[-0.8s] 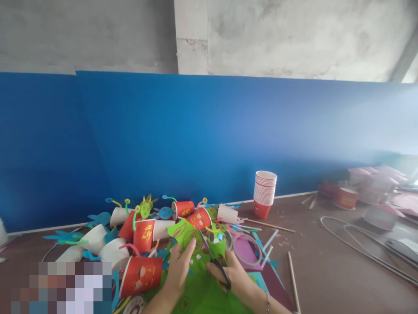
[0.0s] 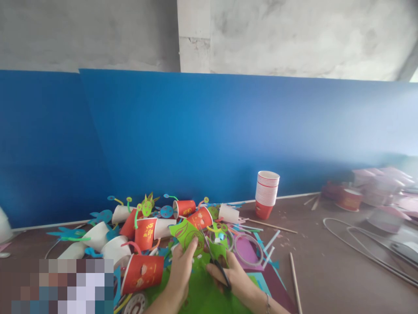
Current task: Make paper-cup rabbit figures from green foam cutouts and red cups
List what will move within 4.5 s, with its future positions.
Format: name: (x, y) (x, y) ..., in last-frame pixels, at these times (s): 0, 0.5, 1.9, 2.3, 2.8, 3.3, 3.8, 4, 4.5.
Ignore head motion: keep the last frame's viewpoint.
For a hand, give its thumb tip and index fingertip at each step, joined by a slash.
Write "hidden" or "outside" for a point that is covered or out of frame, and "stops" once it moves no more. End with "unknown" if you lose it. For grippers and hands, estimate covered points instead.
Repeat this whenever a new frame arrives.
green foam rabbit cutout: (187, 235) (188, 235) (187, 234) (187, 233) (189, 235) (193, 233) stops
left hand: (197, 237)/(199, 234) (198, 238)/(199, 233) (198, 236)/(198, 235) (197, 237)/(197, 236) (201, 238)/(200, 242) (202, 241)/(200, 240) (206, 243)/(202, 258) (206, 243)/(200, 258) (204, 239)/(198, 254)

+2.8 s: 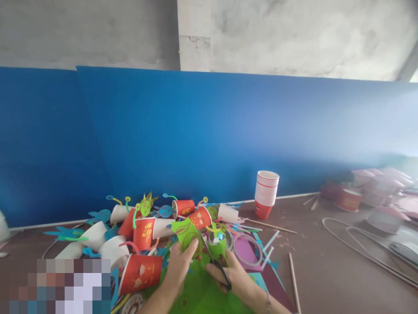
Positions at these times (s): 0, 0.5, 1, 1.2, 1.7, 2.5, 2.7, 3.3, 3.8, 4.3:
green foam rabbit cutout: (188, 235) (192, 233) (195, 233) (194, 233) (194, 231) (196, 233) (196, 233) (197, 235) stops
left hand: (200, 238)/(199, 242) (200, 241)/(199, 240) (205, 243)/(200, 258) (205, 243)/(199, 257) (203, 239)/(197, 254) (203, 240)/(196, 253) (201, 239)/(197, 251) (204, 241)/(202, 250) (205, 241)/(205, 240) (204, 242)/(205, 239)
right hand: (202, 266)/(207, 258) (201, 262)/(209, 257) (203, 260)/(208, 255) (203, 261)/(210, 255) (202, 261)/(210, 255) (203, 261)/(206, 249) (203, 261)/(205, 249) (203, 260)/(207, 247) stops

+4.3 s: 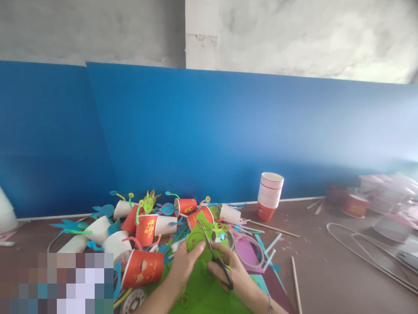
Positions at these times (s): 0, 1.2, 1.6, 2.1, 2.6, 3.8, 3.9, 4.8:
left hand: (207, 241)/(207, 239) (206, 242)/(204, 246) (205, 241)/(203, 246) (207, 241)/(204, 247) (206, 241)/(203, 248) (207, 241)/(203, 250) (207, 241)/(203, 249) (207, 239)/(203, 245)

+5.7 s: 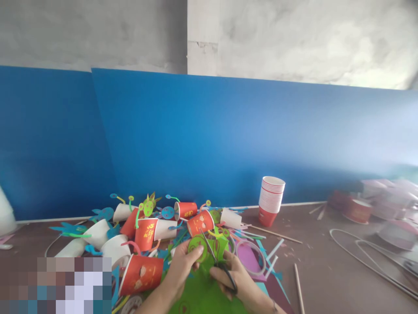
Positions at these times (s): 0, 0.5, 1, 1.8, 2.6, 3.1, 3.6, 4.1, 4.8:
green foam rabbit cutout: (199, 247) (195, 244) (186, 235) (197, 247) (200, 247) (200, 248) stops
left hand: (206, 244)/(202, 250) (201, 241)/(199, 243) (190, 233)/(188, 240) (203, 241)/(204, 240) (206, 244)/(207, 247) (206, 243)/(207, 240) (206, 245)/(207, 240) (207, 248)/(207, 241) (207, 249)/(206, 244)
right hand: (207, 268)/(207, 256) (212, 268)/(206, 255) (211, 270)/(215, 235) (205, 271)/(203, 273) (207, 268)/(206, 270) (207, 266)/(211, 273) (207, 264)/(211, 272) (207, 266)/(213, 274) (208, 265)/(214, 273)

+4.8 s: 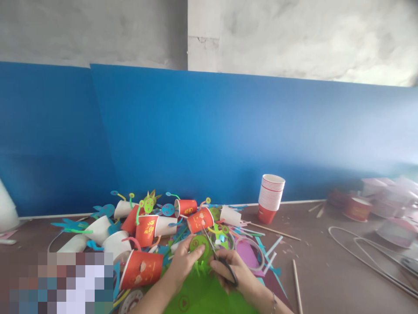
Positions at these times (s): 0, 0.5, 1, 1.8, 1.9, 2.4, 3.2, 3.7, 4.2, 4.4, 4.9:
black-handled scissors: (217, 258) (218, 258) (219, 258) (220, 260) (220, 261) (225, 255) (227, 247) (228, 245) (229, 246) (237, 238) (215, 270)
green foam rabbit cutout: (199, 248) (199, 249) (199, 250) (199, 254) (199, 254) (199, 254) (209, 262) (214, 263) (212, 254) (214, 246) (191, 219)
left hand: (206, 245)/(205, 241) (205, 247)/(205, 242) (207, 249)/(205, 245) (208, 254)/(206, 252) (206, 253)/(205, 250) (203, 245)/(207, 242) (202, 242)/(205, 249) (217, 256)/(216, 260) (208, 249)/(203, 253) (212, 252)/(209, 253) (192, 230)/(190, 233)
right hand: (207, 261)/(214, 269) (209, 264)/(214, 272) (210, 265)/(213, 273) (213, 270)/(218, 277) (212, 273)/(217, 280) (215, 264)/(216, 248) (222, 264)/(218, 248) (219, 259)/(218, 246) (218, 256)/(217, 245) (226, 240)/(228, 232) (203, 277)/(204, 270)

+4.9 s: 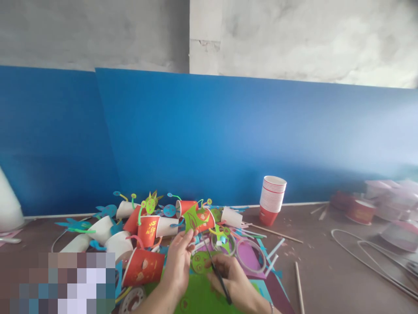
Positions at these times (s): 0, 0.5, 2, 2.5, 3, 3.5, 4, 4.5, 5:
black-handled scissors: (216, 271) (216, 262) (215, 265) stops
green foam rabbit cutout: (193, 220) (204, 233) (202, 237) (200, 237) (200, 239) (201, 240) (202, 243) (202, 246) (203, 250)
left hand: (193, 231)/(191, 234) (212, 247)/(213, 242) (210, 244)/(212, 243) (209, 244)/(211, 243) (208, 247)/(212, 242) (208, 249)/(210, 247) (210, 251)/(213, 246) (211, 254)/(215, 248) (211, 259)/(216, 254)
right hand: (204, 277)/(205, 271) (204, 269)/(205, 265) (204, 270)/(207, 272) (203, 269)/(209, 272) (203, 271)/(208, 272) (203, 271)/(208, 272) (205, 272)/(208, 272) (206, 274)/(209, 274) (211, 275)/(212, 280)

